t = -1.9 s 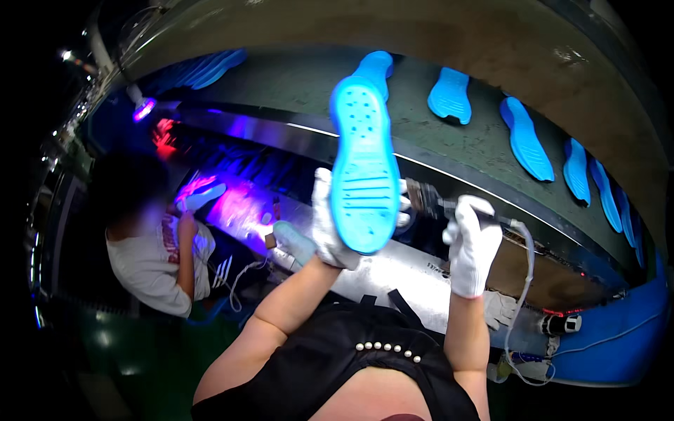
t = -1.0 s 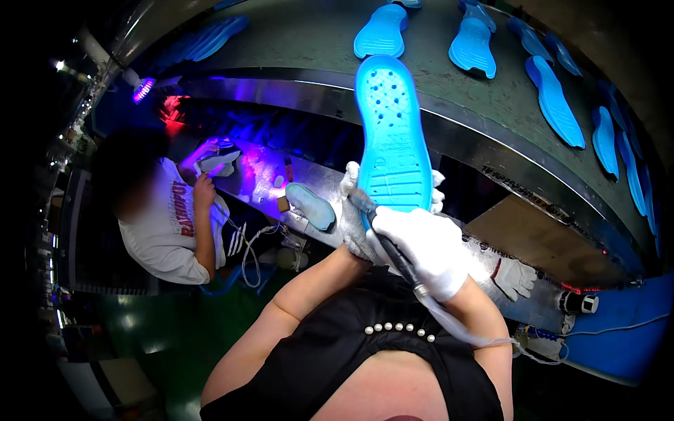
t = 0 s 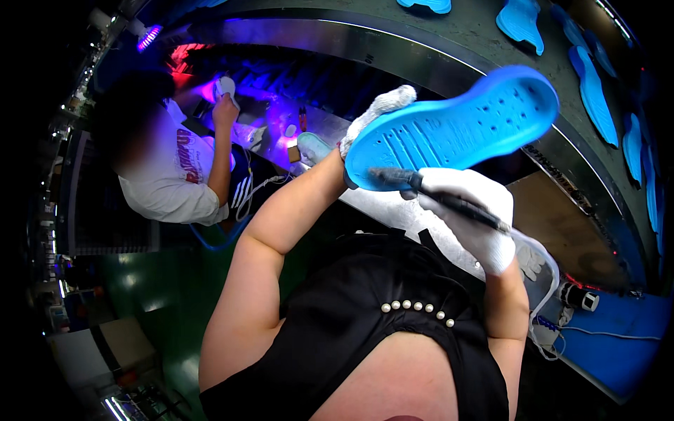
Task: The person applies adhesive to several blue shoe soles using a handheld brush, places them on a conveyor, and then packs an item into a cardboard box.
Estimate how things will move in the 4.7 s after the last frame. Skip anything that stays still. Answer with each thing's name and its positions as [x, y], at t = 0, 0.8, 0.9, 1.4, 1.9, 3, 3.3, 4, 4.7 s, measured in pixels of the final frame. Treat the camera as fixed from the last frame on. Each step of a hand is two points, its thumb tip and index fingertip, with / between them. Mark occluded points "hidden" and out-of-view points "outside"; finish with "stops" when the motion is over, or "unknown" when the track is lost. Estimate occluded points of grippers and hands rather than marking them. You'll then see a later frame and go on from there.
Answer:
adhesive brush with hose: [432, 192] [443, 198] [437, 202] [468, 185] [414, 180] [431, 159] [418, 136] [505, 184] [521, 124]
blue shoe sole: [451, 133] [439, 136] [436, 132] [426, 111] [444, 92] outside stops
blue shoe sole: hidden hidden hidden hidden hidden hidden hidden outside [454, 113]
left hand: [399, 82]/[449, 115] [426, 80]/[435, 109] [426, 77]/[431, 106] [421, 62]/[427, 97] [403, 39]/[455, 82] [226, 24]/[218, 9] [212, 27]/[210, 18] [314, 19]/[322, 19] [397, 97]/[472, 128]
right hand: [424, 199]/[424, 186] [437, 212]/[433, 198] [447, 221]/[436, 206] [464, 201]/[460, 185] [409, 199]/[410, 183] [420, 165]/[438, 157] [407, 140]/[418, 130] [506, 184]/[512, 180] [527, 123]/[530, 118]

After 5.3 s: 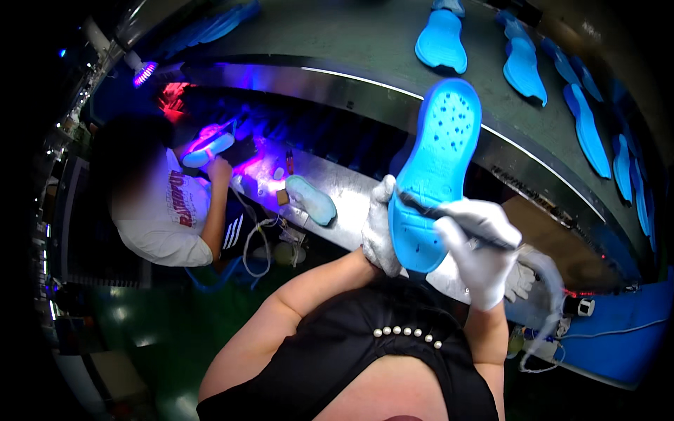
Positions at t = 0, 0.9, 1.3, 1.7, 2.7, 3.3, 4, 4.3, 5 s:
adhesive brush with hose: [453, 221] [422, 231] [416, 225] [409, 255] [421, 245] [404, 230] [418, 235] [432, 237] [466, 232]
blue shoe sole: [434, 175] [421, 140] [433, 182] [422, 195] [397, 173] [389, 167] [364, 160] [318, 69] [385, 24]
left hand: [388, 174]/[441, 183] [363, 121]/[438, 140] [402, 135]/[434, 162] [426, 160]/[431, 167] [394, 112]/[420, 152] [395, 128]/[410, 139] [368, 112]/[397, 148] [321, 39]/[390, 73] [392, 46]/[360, 24]
right hand: [442, 221]/[449, 208] [406, 242]/[414, 223] [407, 248]/[398, 232] [407, 262]/[399, 250] [430, 245]/[423, 235] [399, 242]/[393, 233] [426, 244]/[415, 237] [419, 241]/[423, 228] [454, 237]/[469, 225]

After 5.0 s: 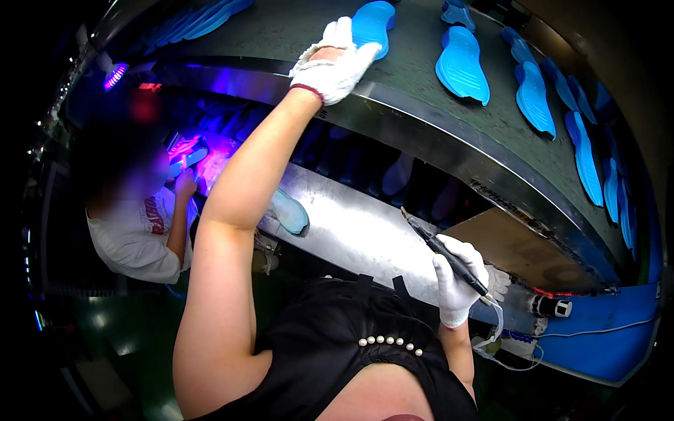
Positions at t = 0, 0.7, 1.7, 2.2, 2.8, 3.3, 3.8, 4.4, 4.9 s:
adhesive brush with hose: [444, 253] [408, 214] [487, 235] [490, 211] [411, 252] [442, 232] [395, 279] stops
blue shoe sole: [372, 28] [412, 54] stops
blue shoe sole: hidden hidden [308, 85] [370, 131] [404, 172] [403, 162] [419, 176] [424, 206] [417, 193]
left hand: [375, 48]/[342, 21] [194, 40]/[193, 33] [276, 106]/[268, 78] [323, 137]/[404, 162] [355, 192]/[410, 191] [339, 166]/[426, 181] [361, 147]/[416, 179] [394, 165]/[403, 185] [394, 158]/[400, 152]
right hand: [432, 257]/[447, 245] [400, 215]/[408, 209] [489, 234]/[490, 227] [498, 210]/[495, 204] [413, 243]/[425, 229] [419, 243]/[429, 232] [399, 286]/[394, 274] [390, 272]/[389, 264] [405, 275]/[397, 265]

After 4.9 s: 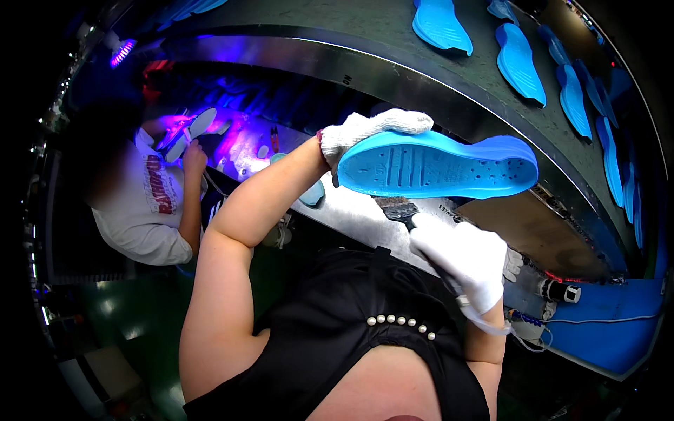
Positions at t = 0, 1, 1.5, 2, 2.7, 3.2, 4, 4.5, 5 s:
adhesive brush with hose: [427, 242] [473, 225] [487, 224] [442, 198] [431, 177] [502, 205] [504, 145] [423, 247] [470, 196]
blue shoe sole: [437, 166] [438, 125] [359, 36] [500, 52] stops
blue shoe sole: hidden hidden hidden hidden hidden [319, 6] [444, 156] [438, 153] [427, 150]
left hand: [427, 123]/[427, 122] [376, 88]/[447, 124] [311, 10]/[398, 32] outside [221, 11]/[223, 9] [300, 38]/[296, 31] [382, 137]/[451, 157] [372, 155]/[461, 177] [354, 133]/[445, 143]
right hand: [437, 243]/[430, 230] [443, 219]/[450, 208] [476, 232]/[489, 220] [429, 202]/[440, 189] [420, 176]/[429, 166] [494, 196]/[499, 193] [492, 138]/[501, 133] [420, 244]/[419, 233] [447, 208]/[465, 192]

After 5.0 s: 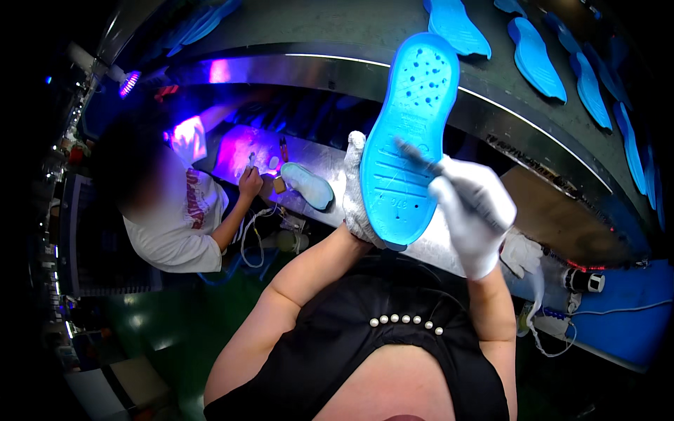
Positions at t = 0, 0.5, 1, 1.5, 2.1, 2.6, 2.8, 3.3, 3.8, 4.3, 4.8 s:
adhesive brush with hose: [448, 179] [412, 239] [391, 243] [411, 224] [408, 238] [434, 222] [391, 201] [498, 211] [517, 224] [604, 129] [577, 172]
blue shoe sole: [408, 141] [419, 143] [427, 179] [413, 169] [391, 155] [380, 143] [400, 134] [390, 1] stops
left hand: [336, 135]/[425, 131] [359, 111]/[425, 135] [411, 132]/[407, 141] [412, 123]/[417, 122] [364, 126]/[381, 113] [356, 98]/[378, 99] [370, 83]/[405, 103] [432, 41]/[450, 53] [479, 73]/[478, 51] [253, 33]/[247, 26] [214, 36]/[210, 37]
right hand: [427, 194]/[440, 175] [415, 248]/[401, 235] [398, 247]/[384, 239] [409, 236]/[401, 228] [417, 236]/[402, 228] [432, 227]/[428, 219] [384, 222]/[378, 207] [488, 228]/[506, 209] [511, 230]/[521, 218] [612, 132]/[609, 129] [581, 177]/[585, 168]

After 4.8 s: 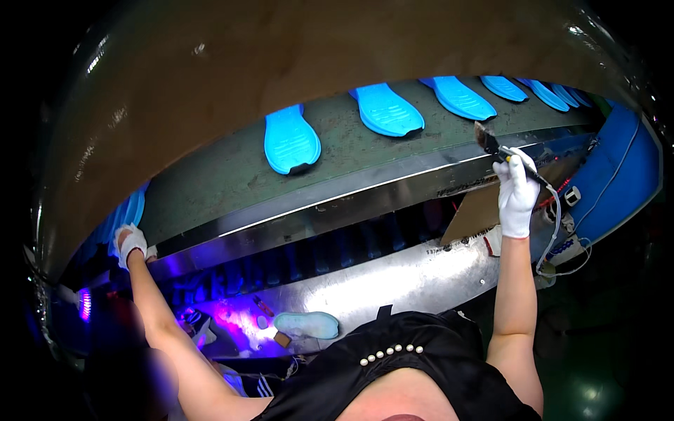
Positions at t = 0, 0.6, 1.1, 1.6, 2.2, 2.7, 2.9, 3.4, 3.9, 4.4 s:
adhesive brush with hose: [509, 158] [441, 229] [477, 223] [408, 206] [438, 233] [420, 324] [417, 317] [410, 313] [416, 295] [427, 284]
blue shoe sole: [131, 213] [162, 196] [271, 232] [371, 240] [373, 246] [352, 246] [356, 252] [392, 248] [382, 261] [364, 259]
left hand: [131, 225]/[127, 228] [180, 213]/[173, 203] [226, 267]/[296, 234] [325, 281]/[379, 233] [333, 287]/[388, 246] [314, 278]/[372, 230] [312, 282]/[372, 231] [341, 252]/[374, 241] [351, 248]/[381, 258] [321, 240]/[344, 243]
right hand: [514, 159]/[511, 149] [438, 235]/[440, 220] [484, 219]/[477, 214] [396, 221]/[400, 200] [424, 242]/[425, 229] [413, 331]/[414, 320] [413, 317]/[412, 311] [413, 319]/[400, 316] [417, 300]/[409, 299] [436, 288]/[424, 286]

